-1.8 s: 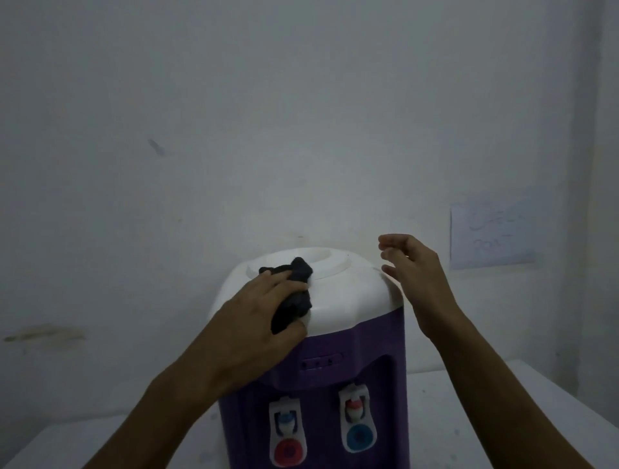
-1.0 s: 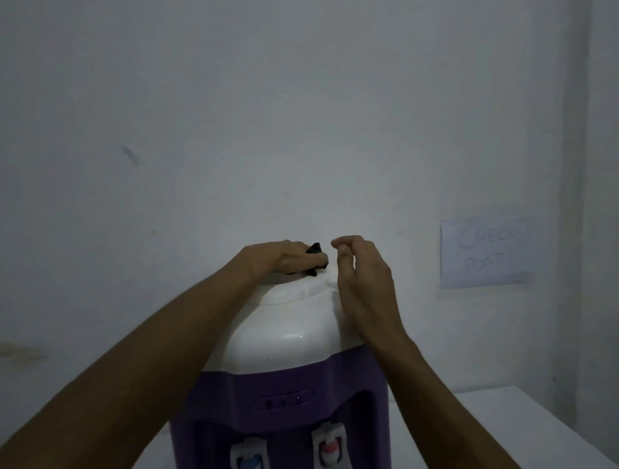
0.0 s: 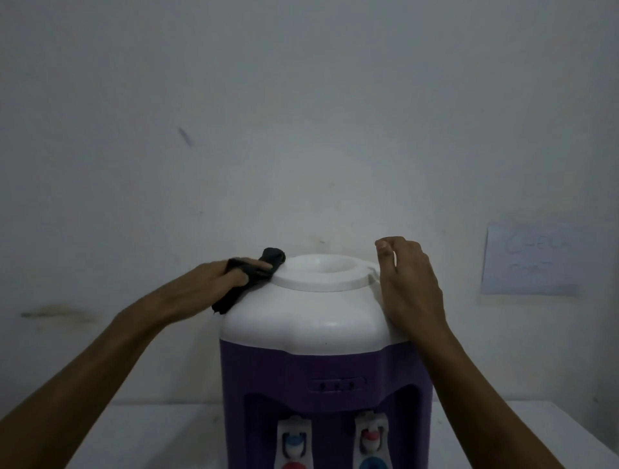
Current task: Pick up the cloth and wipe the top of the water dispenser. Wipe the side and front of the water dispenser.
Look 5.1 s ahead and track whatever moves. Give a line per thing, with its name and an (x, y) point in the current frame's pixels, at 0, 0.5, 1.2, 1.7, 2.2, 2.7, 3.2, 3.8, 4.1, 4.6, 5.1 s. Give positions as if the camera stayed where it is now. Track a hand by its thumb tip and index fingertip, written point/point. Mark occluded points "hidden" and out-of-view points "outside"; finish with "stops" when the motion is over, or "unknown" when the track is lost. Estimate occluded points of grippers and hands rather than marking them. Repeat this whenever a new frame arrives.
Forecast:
black cloth: (250, 275) (330, 278) (341, 257) (282, 251) (313, 257) (329, 251) (278, 252) (250, 274) (265, 281) (307, 318) (406, 328)
left hand: (247, 272)/(266, 275) (328, 297)/(358, 278) (340, 257)/(328, 272) (287, 244)/(275, 256) (308, 261)/(313, 263) (340, 244)/(324, 259) (288, 245)/(279, 257) (250, 278)/(278, 262) (257, 293)/(292, 273) (284, 356)/(333, 313) (412, 398)/(413, 339)
right hand: (388, 243)/(378, 243) (389, 241)/(376, 244) (394, 242)/(379, 243) (390, 243)/(377, 245) (386, 243)/(376, 245) (387, 243)/(377, 246) (386, 246)/(377, 250) (385, 246)/(379, 248) (385, 245)/(378, 247) (421, 238)/(395, 235) (511, 308)/(466, 304)

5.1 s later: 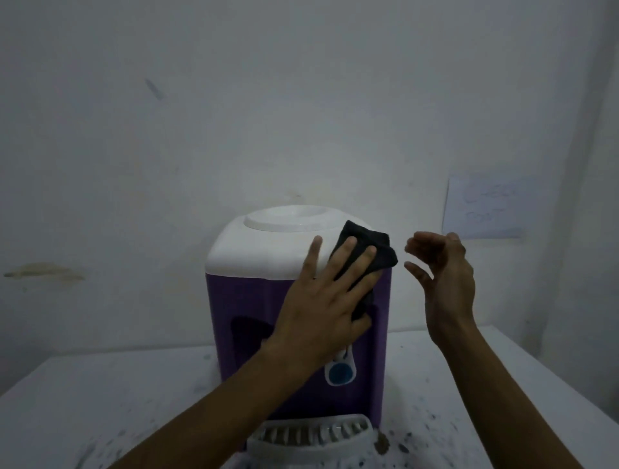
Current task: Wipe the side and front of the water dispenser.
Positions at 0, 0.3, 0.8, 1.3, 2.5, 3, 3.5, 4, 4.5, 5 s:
black cloth: (367, 257) (389, 292) (376, 338) (383, 368) (378, 297) (405, 300) (373, 263) (406, 332) (395, 396) (390, 445)
left hand: (369, 310)/(372, 267) (388, 337)/(390, 301) (383, 384)/(386, 355) (399, 418)/(406, 354) (340, 323)/(370, 279) (381, 308)/(404, 272) (345, 273)/(354, 236) (376, 333)/(407, 303) (370, 409)/(392, 369) (374, 448)/(386, 411)
right hand: (451, 236)/(416, 236) (440, 282)/(412, 285) (415, 346)/(397, 340) (401, 354)/(377, 340) (403, 349)/(384, 340) (429, 374)/(411, 365) (437, 378)/(419, 371) (429, 386)/(406, 381) (440, 404)/(413, 396) (414, 404)/(396, 389)

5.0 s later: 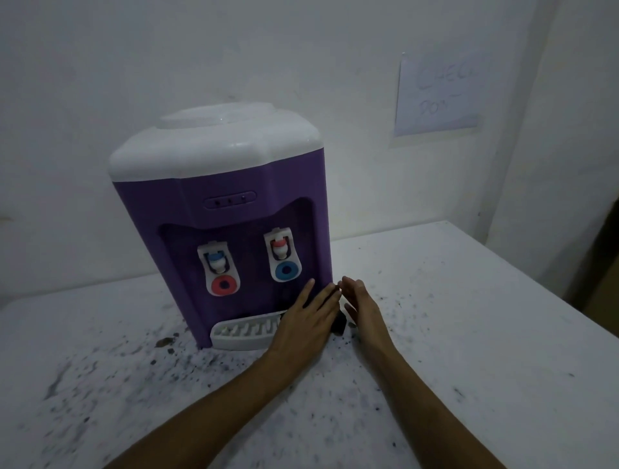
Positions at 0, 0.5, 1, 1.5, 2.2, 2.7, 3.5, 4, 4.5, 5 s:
black cloth: (338, 322) (342, 260) (337, 266) (300, 225) (171, 212) (117, 241) (142, 291) (158, 348) (148, 350) (222, 340)
left hand: (324, 326)/(335, 297) (314, 265)/(331, 234) (305, 272)/(325, 239) (278, 226)/(280, 194) (140, 276)/(154, 260) (92, 283)/(128, 272) (127, 319)/(162, 318) (109, 342)/(134, 334) (87, 343)/(103, 329) (167, 314)/(176, 304)
right hand: (356, 286)/(343, 277) (350, 286)/(350, 269) (349, 288)/(342, 275) (315, 256)/(309, 234) (181, 238)/(154, 195) (163, 238)/(114, 221) (158, 288)/(148, 270) (169, 358)/(159, 342) (156, 347)/(141, 347) (219, 306)/(208, 298)

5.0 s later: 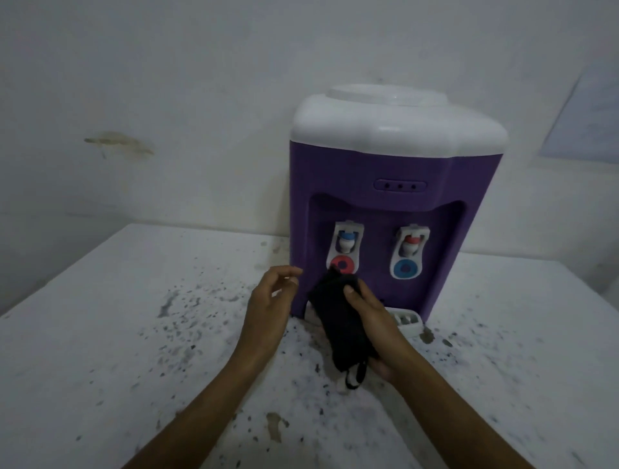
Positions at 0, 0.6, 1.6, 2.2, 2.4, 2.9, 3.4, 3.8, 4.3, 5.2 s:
black cloth: (340, 319) (328, 233) (356, 256) (337, 271) (333, 229) (340, 274) (351, 275) (417, 249) (427, 233) (417, 278)
left hand: (292, 278)/(304, 271) (310, 263)/(326, 257) (306, 249)/(328, 254) (305, 250)/(329, 256) (301, 248)/(324, 255) (304, 253)/(318, 255) (310, 255)/(330, 261) (357, 264)/(377, 262) (384, 248)/(394, 239) (385, 249)/(395, 250)
right hand: (344, 285)/(334, 274) (340, 248)/(327, 219) (366, 268)/(365, 243) (347, 280)/(341, 253) (345, 243)/(345, 215) (350, 290)/(349, 256) (360, 299)/(358, 261) (425, 265)/(428, 231) (433, 243)/(428, 215) (420, 296)/(420, 261)

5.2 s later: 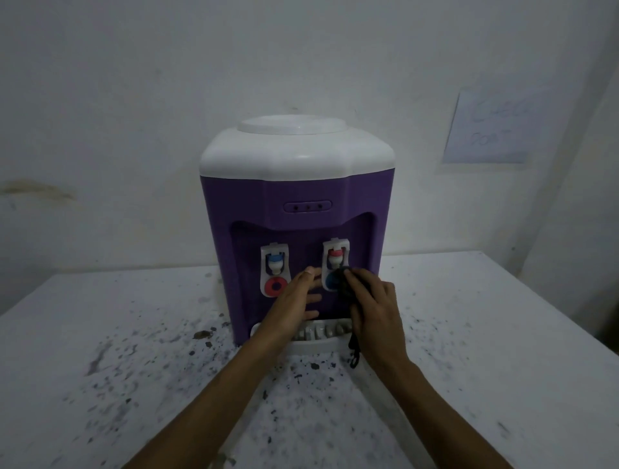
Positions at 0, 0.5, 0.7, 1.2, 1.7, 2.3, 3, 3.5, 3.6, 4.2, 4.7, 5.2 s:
black cloth: (348, 287) (334, 288) (324, 261) (355, 316) (302, 260) (298, 242) (306, 259) (300, 244) (299, 244) (301, 245) (305, 280) (300, 258)
left hand: (310, 265)/(324, 264) (306, 263)/(323, 265) (305, 264)/(322, 269) (304, 297)/(318, 295) (268, 278)/(279, 265) (234, 278)/(251, 273) (243, 275)/(259, 269) (237, 276)/(252, 270) (237, 277)/(252, 270) (241, 276)/(256, 272) (232, 281)/(249, 275) (231, 284)/(244, 279)
right hand: (354, 304)/(348, 271) (341, 300)/(333, 269) (329, 280)/(323, 247) (354, 306)/(346, 275) (305, 256)/(306, 245) (298, 266)/(299, 235) (319, 274)/(321, 252) (304, 254)/(303, 241) (300, 257)/(298, 234) (263, 282)/(301, 248) (283, 303)/(315, 279) (282, 287)/(300, 258)

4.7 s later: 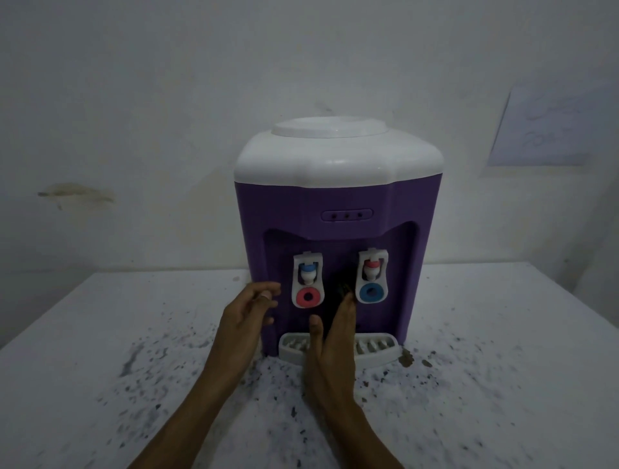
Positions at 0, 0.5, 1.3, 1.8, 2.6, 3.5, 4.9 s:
black cloth: (339, 293) (334, 270) (279, 322) (280, 305) (346, 326) (334, 274) (262, 257)
left hand: (264, 292)/(280, 286) (262, 295)/(275, 290) (257, 292)/(271, 287) (256, 291)/(272, 290) (245, 289)/(259, 289) (240, 286)/(253, 276) (236, 285)/(243, 266)
right hand: (316, 318)/(349, 291) (315, 300)/(334, 269) (311, 311)/(293, 295) (274, 333)/(279, 298) (344, 332)/(356, 304) (344, 270)/(353, 243) (255, 263)/(263, 231)

